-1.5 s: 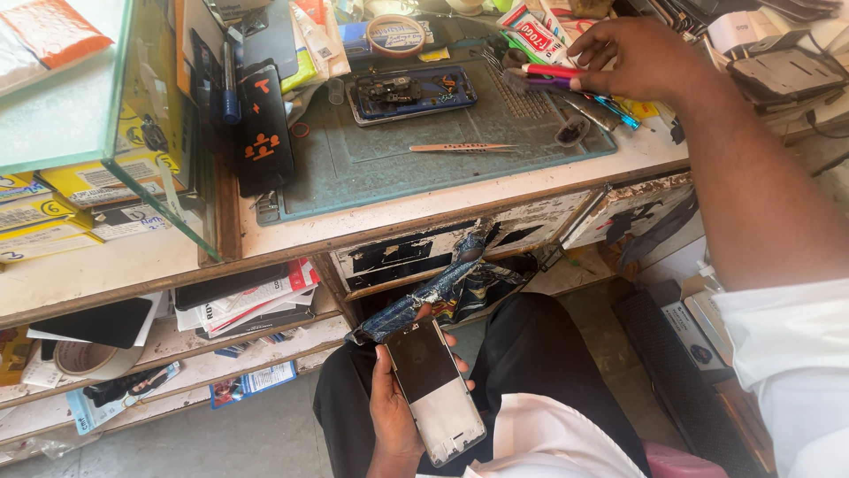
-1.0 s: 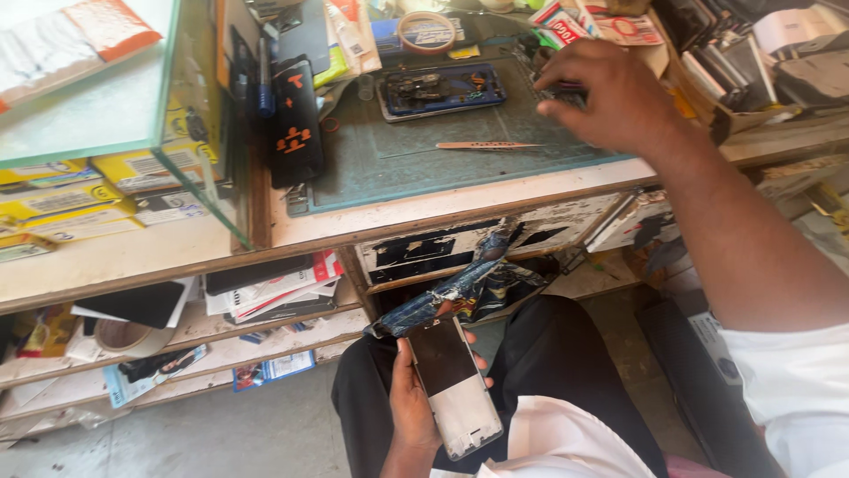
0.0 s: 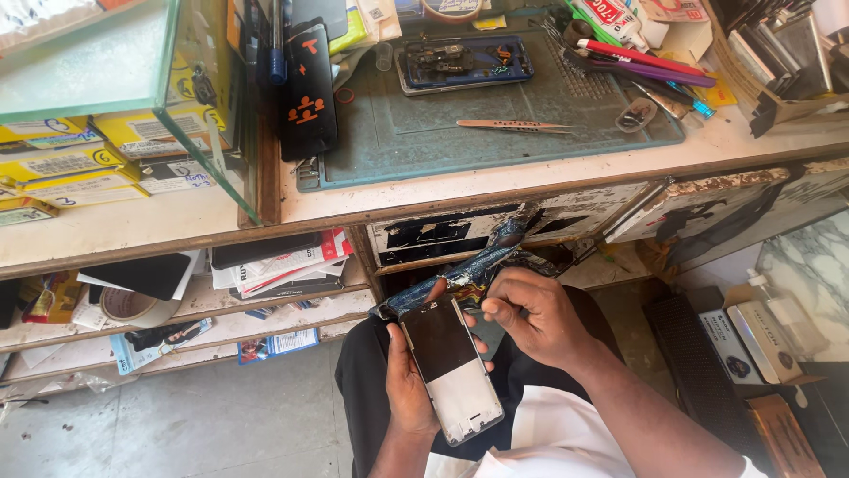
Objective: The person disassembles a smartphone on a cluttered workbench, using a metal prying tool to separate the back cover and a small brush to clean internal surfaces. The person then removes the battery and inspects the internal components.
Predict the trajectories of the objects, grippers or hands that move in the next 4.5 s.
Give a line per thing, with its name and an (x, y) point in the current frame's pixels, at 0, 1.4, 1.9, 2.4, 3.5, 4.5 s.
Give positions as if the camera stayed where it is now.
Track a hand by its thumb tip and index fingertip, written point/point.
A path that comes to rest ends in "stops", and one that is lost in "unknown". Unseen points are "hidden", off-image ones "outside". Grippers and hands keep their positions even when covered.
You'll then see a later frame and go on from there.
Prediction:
opened smartphone chassis: (451, 369) (432, 389) (425, 396) (423, 394) (442, 363) (494, 409)
orange and white display package: (48, 17) (48, 17) hidden hidden (477, 350) (522, 420)
left hand: (388, 324)/(439, 283) (356, 343)/(426, 296) (343, 348)/(426, 299) (363, 349)/(423, 302) (503, 412)/(461, 317) outside/(527, 378)

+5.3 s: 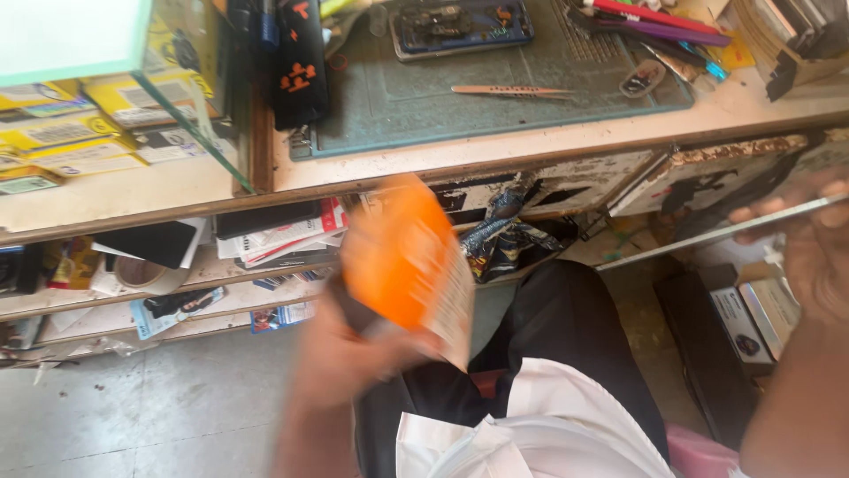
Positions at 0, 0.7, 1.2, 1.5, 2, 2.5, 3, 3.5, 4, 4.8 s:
opened smartphone chassis: (356, 308) outside (374, 285) (477, 323) (492, 335) (467, 329) (433, 324) (438, 327) (438, 310) (392, 299)
orange and white display package: (411, 270) (315, 41) stops
green-backed replacement screen: (723, 231) (715, 261) (669, 265) (636, 309) (617, 317) (545, 281) (493, 284) (505, 294) (576, 281) (555, 296)
left hand: (428, 345)/(397, 234) outside (364, 250)/(357, 197) (491, 282)/(494, 253) (515, 311)/(509, 265) (479, 303)/(469, 266) (437, 293)/(428, 262) (445, 299)/(435, 265) (406, 280)/(437, 247) (330, 299)/(375, 247)
right hand: (823, 213)/(813, 209) (799, 244)/(795, 238) (765, 258)/(759, 256) (747, 317)/(734, 294) (706, 300)/(689, 290) (600, 257)/(579, 219) (532, 279)/(525, 212) (521, 330)/(514, 230) (577, 331)/(568, 217) (552, 344)/(540, 262)

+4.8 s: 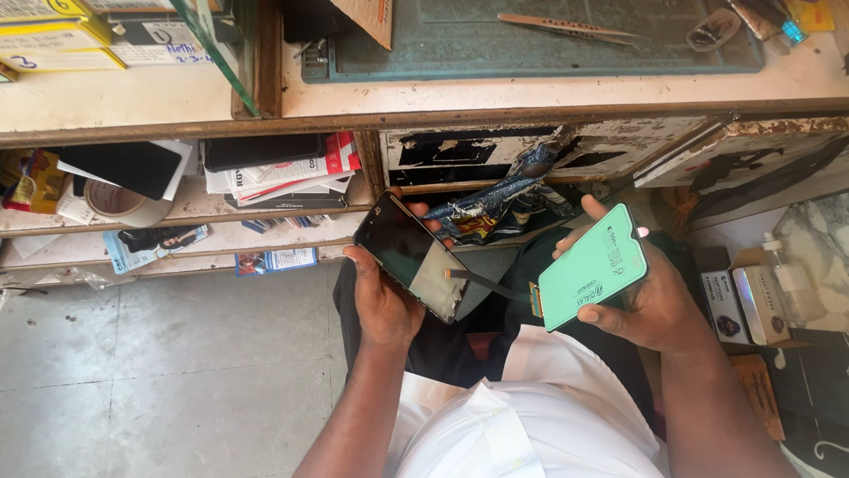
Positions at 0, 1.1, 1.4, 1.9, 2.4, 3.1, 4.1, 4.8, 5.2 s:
opened smartphone chassis: (411, 256) (418, 257) (420, 259) (424, 261) (424, 261) (429, 262) stops
green-backed replacement screen: (590, 268) (584, 284) (579, 288) (575, 285) (573, 289) (566, 285) (552, 292) (547, 293) (540, 285)
left hand: (344, 251)/(394, 196) (373, 273)/(394, 198) (377, 274)/(398, 200) (386, 278)/(404, 199) (388, 279)/(401, 199) (398, 285)/(410, 201) (407, 281)/(413, 203) (406, 277)/(408, 202) (413, 269)/(411, 197)
right hand: (581, 318)/(578, 229) (576, 339)/(580, 224) (572, 344)/(576, 228) (566, 340)/(570, 231) (564, 345)/(567, 230) (557, 340)/(560, 225) (547, 356)/(543, 237) (542, 357)/(536, 237) (535, 345)/(533, 229)

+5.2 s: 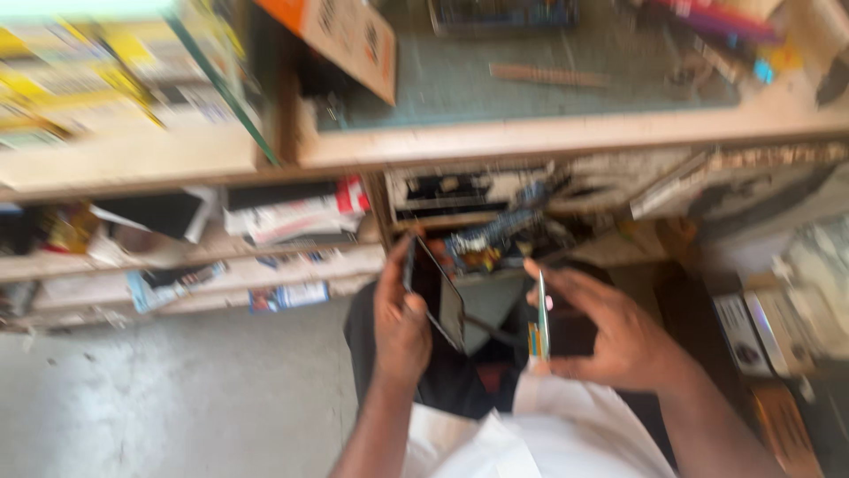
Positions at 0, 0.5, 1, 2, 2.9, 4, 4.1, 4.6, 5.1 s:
opened smartphone chassis: (435, 292) (450, 296) (456, 299) (437, 291) (443, 303) (431, 297) (431, 297) (443, 288) (486, 264)
green-backed replacement screen: (543, 316) (540, 302) (522, 299) (465, 287) (450, 294) (434, 290) (434, 290) (446, 283) hidden
left hand: (417, 302)/(415, 234) (431, 307)/(425, 236) (434, 309)/(433, 239) (425, 288)/(429, 242) (416, 289)/(428, 242) (360, 273)/(401, 243) (359, 272)/(400, 243) (377, 266)/(409, 246) (422, 265)/(439, 263)
right hand: (540, 377)/(533, 262) (533, 361)/(533, 246) (512, 357)/(514, 245) (460, 326)/(470, 247) (450, 338)/(458, 272) (493, 324)/(481, 298) (493, 316)/(482, 297) (501, 316)/(483, 288) (544, 278)/(531, 264)

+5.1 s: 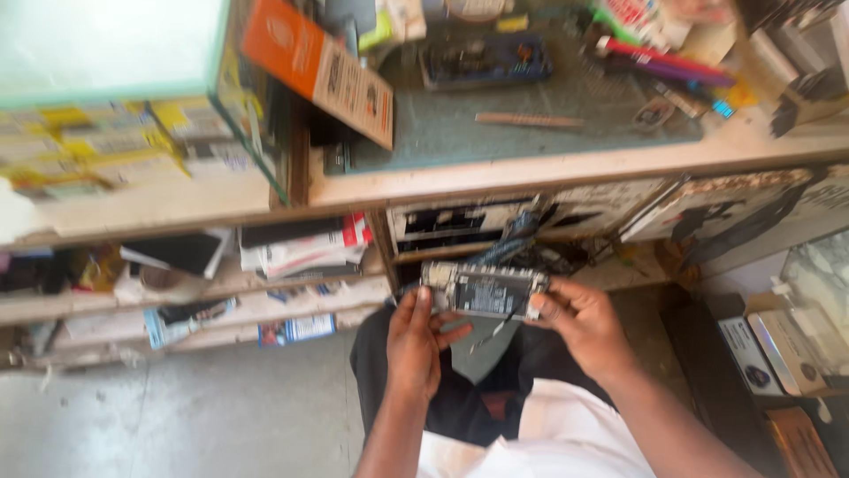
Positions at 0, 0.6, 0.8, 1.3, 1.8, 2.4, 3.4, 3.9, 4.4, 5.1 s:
opened smartphone chassis: (483, 291) (485, 302) (486, 300) (481, 296) (481, 303) (491, 310) (495, 309) stops
left hand: (423, 293)/(438, 291) (427, 290)/(440, 301) (431, 295)/(443, 291) (479, 318)/(451, 279) (470, 308)/(452, 279) (487, 319)/(474, 289) (474, 312)/(475, 292) (474, 315)/(474, 293) (478, 316)/(480, 296) (479, 318)/(482, 300)
right hand: (538, 303)/(526, 289) (536, 310)/(522, 306) (538, 312)/(524, 306) (534, 318)/(522, 310) (519, 333)/(510, 317) (499, 338)/(501, 309) (498, 335)/(503, 307) stops

